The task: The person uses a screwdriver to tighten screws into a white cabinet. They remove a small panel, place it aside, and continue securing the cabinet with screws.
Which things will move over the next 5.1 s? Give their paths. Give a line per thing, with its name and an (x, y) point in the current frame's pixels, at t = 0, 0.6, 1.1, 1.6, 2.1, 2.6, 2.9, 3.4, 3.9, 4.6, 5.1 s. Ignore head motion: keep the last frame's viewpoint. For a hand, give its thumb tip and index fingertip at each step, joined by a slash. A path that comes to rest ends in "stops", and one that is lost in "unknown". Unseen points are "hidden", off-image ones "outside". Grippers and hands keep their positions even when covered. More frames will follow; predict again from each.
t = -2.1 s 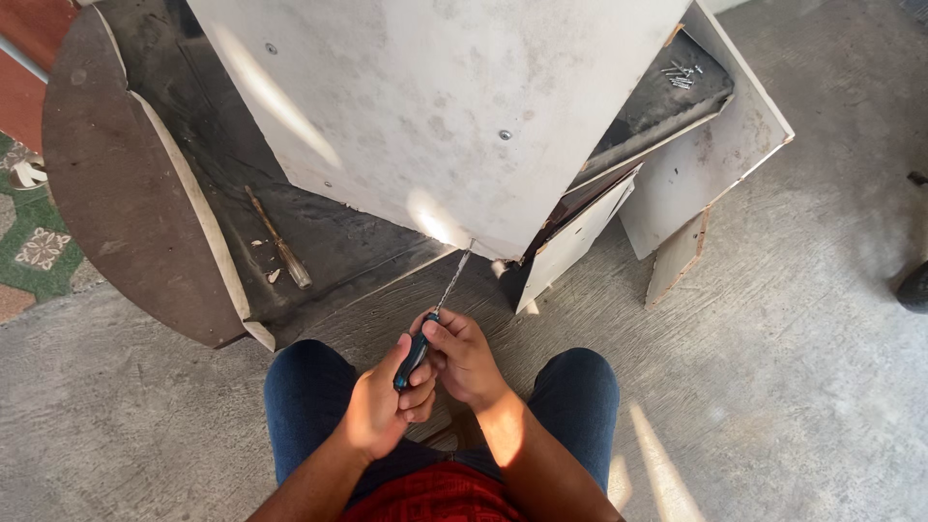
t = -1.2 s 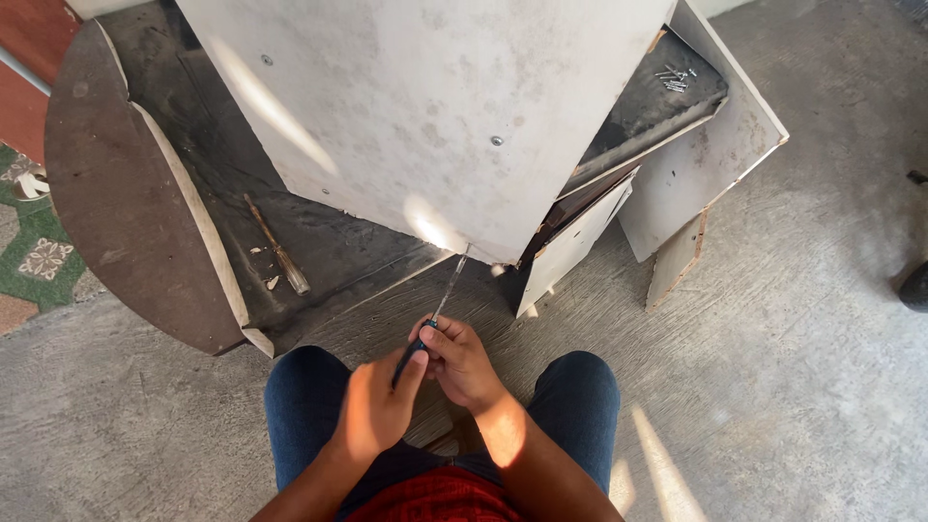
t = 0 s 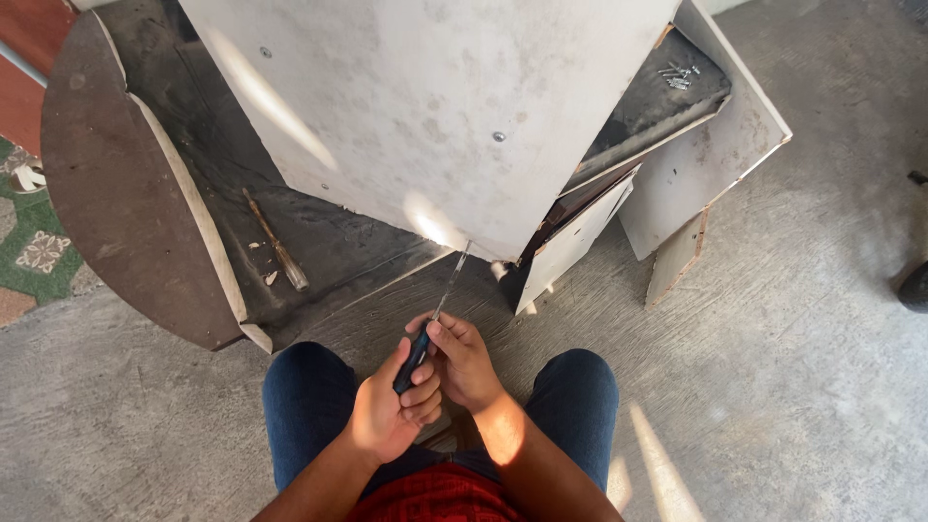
left hand: (404, 335)/(418, 376) (412, 337)/(433, 384) (397, 336)/(410, 383) (417, 352)/(418, 384) (430, 366)/(405, 356) (402, 342)/(437, 369) (423, 347)/(440, 378) (395, 331)/(404, 383) (403, 338)/(424, 387) (406, 348)/(436, 387) (409, 345)/(429, 378)
right hand: (433, 322)/(416, 328) (434, 318)/(420, 329) (428, 319)/(417, 328) (427, 324)/(419, 332) (425, 325)/(418, 333) (476, 287)/(436, 303) (430, 332)/(419, 334) (431, 325)/(415, 323) (440, 325)/(423, 328) (485, 267)/(450, 265) (477, 253)/(455, 253)

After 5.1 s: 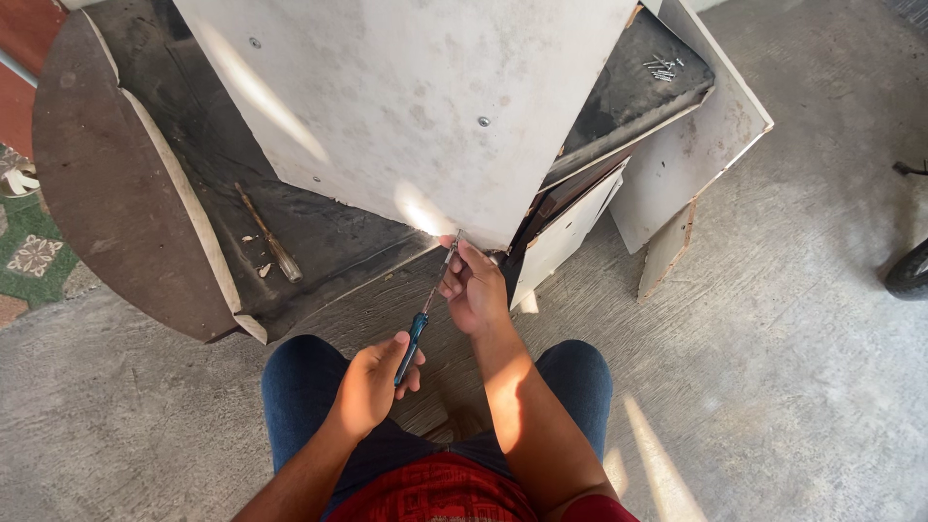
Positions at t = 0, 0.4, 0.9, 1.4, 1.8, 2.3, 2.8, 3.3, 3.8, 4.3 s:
blue-handled screwdriver: (422, 315) (419, 321) (405, 320) (404, 319) (404, 320) (404, 322) (406, 286) (447, 305) (398, 283) (384, 220)
left hand: (401, 332)/(421, 366) (396, 337)/(415, 374) (382, 335)/(401, 371) (380, 337)/(399, 372) (381, 339)/(399, 372) (381, 342)/(398, 374) (386, 314)/(406, 339) (437, 332)/(454, 328) (434, 277)/(425, 310) (418, 217)/(422, 237)
right hand: (466, 244)/(445, 244) (465, 237)/(451, 249) (459, 234)/(447, 249) (459, 234)/(447, 254) (457, 231)/(456, 254) (458, 235)/(450, 252) (472, 235)/(437, 250) (467, 286)/(439, 286) (574, 234)/(562, 232) (602, 74)/(616, 65)

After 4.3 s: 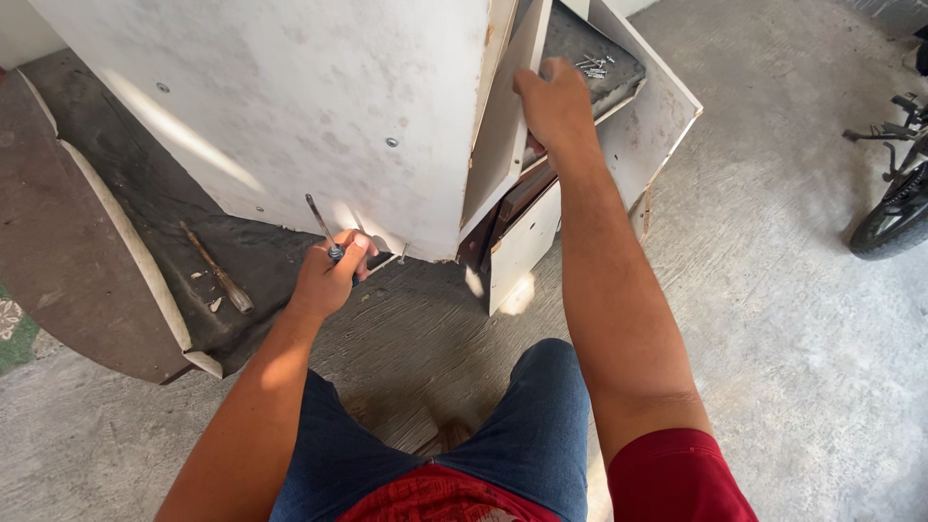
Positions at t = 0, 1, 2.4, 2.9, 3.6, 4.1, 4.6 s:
blue-handled screwdriver: (331, 244) (330, 250) (495, 264) (553, 129) (591, 132) (498, 271) (530, 317)
small white panel: (506, 128) (617, 109) (613, 285) (562, 309) (577, 293) (587, 294) (587, 296)
left hand: (364, 237)/(373, 255) (361, 239)/(380, 250) (520, 285)/(520, 294) (566, 149)/(563, 154) (607, 145)/(599, 166) (511, 278)/(512, 272) (536, 323)/(523, 312)
right hand: (518, 78)/(534, 67) (714, 108)/(696, 81) (668, 319)/(646, 292) (591, 311)/(586, 306) (593, 300)/(591, 294) (619, 332)/(627, 308) (641, 323)/(635, 322)

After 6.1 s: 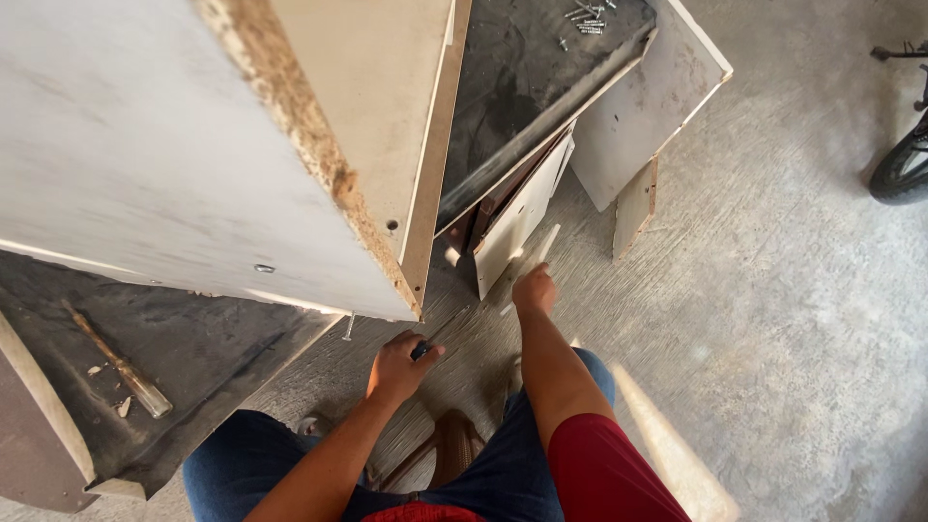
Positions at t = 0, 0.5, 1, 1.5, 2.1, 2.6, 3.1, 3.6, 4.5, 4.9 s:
blue-handled screwdriver: (431, 341) (430, 348) (402, 358) (422, 385) (420, 412) (425, 414) (430, 417) (429, 421) (423, 428) (428, 403)
small white panel: (532, 265) (523, 258) (511, 271) (497, 299) stops
long silver screw: (349, 328) (349, 328) (349, 328) (349, 328) (337, 335) (342, 326) (338, 332) (337, 336) (330, 352) (327, 355)
left hand: (443, 349)/(428, 350) (443, 358)/(428, 359) (419, 364)/(411, 376) (408, 404)/(394, 390) (348, 345)/(337, 351) (348, 328)/(357, 353) (341, 328)/(357, 351) (336, 326)/(360, 347) (333, 327)/(348, 348) (351, 327)/(354, 353)
right hand: (523, 276)/(548, 266) (507, 271)/(527, 264) (470, 284)/(473, 277) (428, 376)/(413, 373) (417, 404)/(402, 406) (423, 403)/(408, 409) (429, 403)/(409, 406) (427, 410)/(405, 416) (421, 414)/(399, 422) (416, 391)/(398, 403)

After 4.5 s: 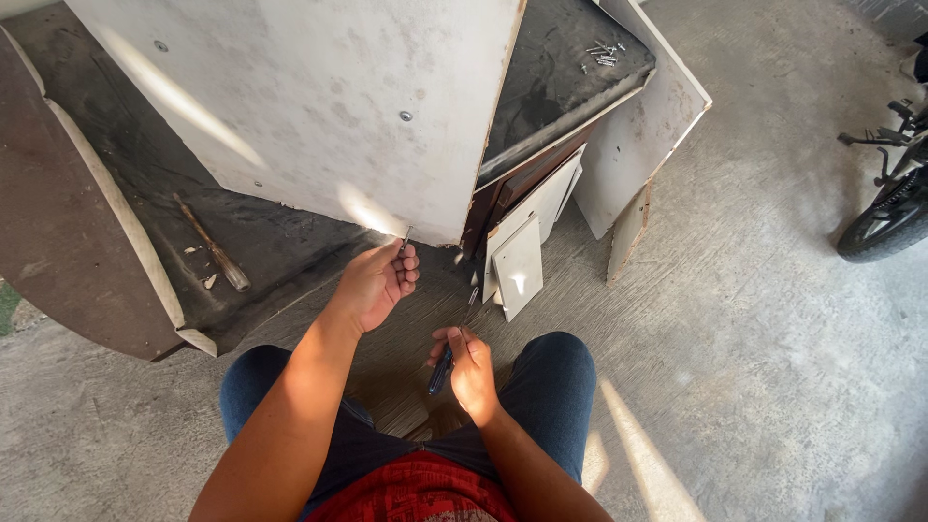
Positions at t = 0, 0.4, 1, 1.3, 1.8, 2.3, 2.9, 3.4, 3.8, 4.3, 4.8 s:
blue-handled screwdriver: (454, 342) (461, 317) (483, 316) (493, 301) (576, 159) (591, 123) (506, 273) (424, 290) (360, 240) (351, 226) (355, 220)
long silver screw: (406, 236) (404, 238) (447, 306) (461, 294) (518, 176) (566, 73) stops
left hand: (396, 239)/(407, 255) (410, 240)/(408, 264) (438, 305)/(429, 330) (457, 294)/(448, 317) (368, 220)/(348, 237) (369, 224)/(343, 247) (368, 226)/(348, 242) (410, 335)/(397, 323) (355, 299)/(333, 312) (347, 279)/(316, 265) (360, 267)/(317, 305)
right hand: (454, 329)/(433, 339) (453, 304)/(436, 317) (462, 307)/(455, 296) (470, 299)/(461, 301) (568, 134)/(561, 139) (585, 104)/(577, 113) (512, 265)/(497, 271) (437, 268)/(419, 281) (375, 209)/(351, 236) (370, 197)/(344, 224) (432, 165)/(479, 97)

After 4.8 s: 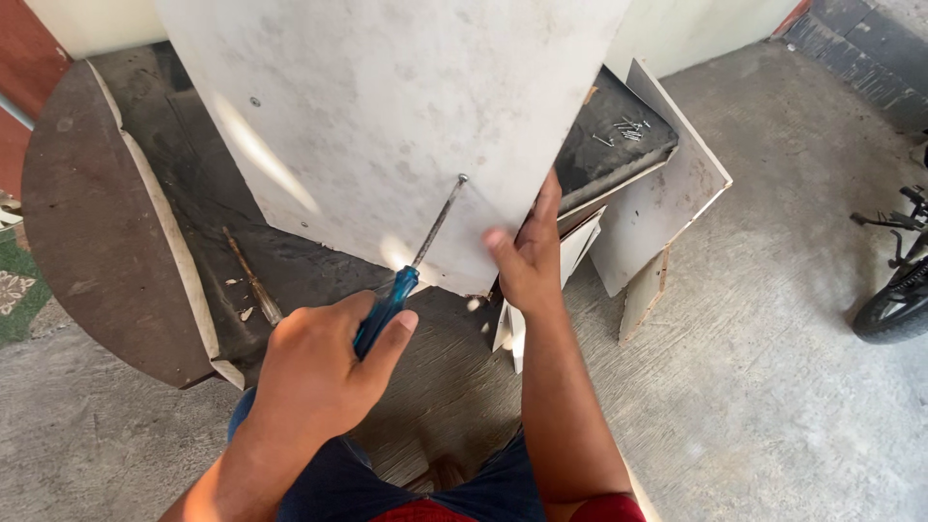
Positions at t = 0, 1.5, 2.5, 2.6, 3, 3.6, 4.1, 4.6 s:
left hand: (411, 318)/(366, 350) (362, 287)/(397, 298) (417, 290)/(432, 309) (421, 295)/(420, 322) (421, 285)/(409, 322) (386, 259)/(412, 305) (386, 364)/(347, 378) (407, 378)/(364, 331)
right hand: (489, 231)/(534, 170) (521, 200)/(527, 165) (412, 356)/(381, 372) (408, 353)/(385, 365) (413, 355)/(378, 373) (430, 270)/(398, 245) (415, 266)/(405, 278) (408, 266)/(402, 287)

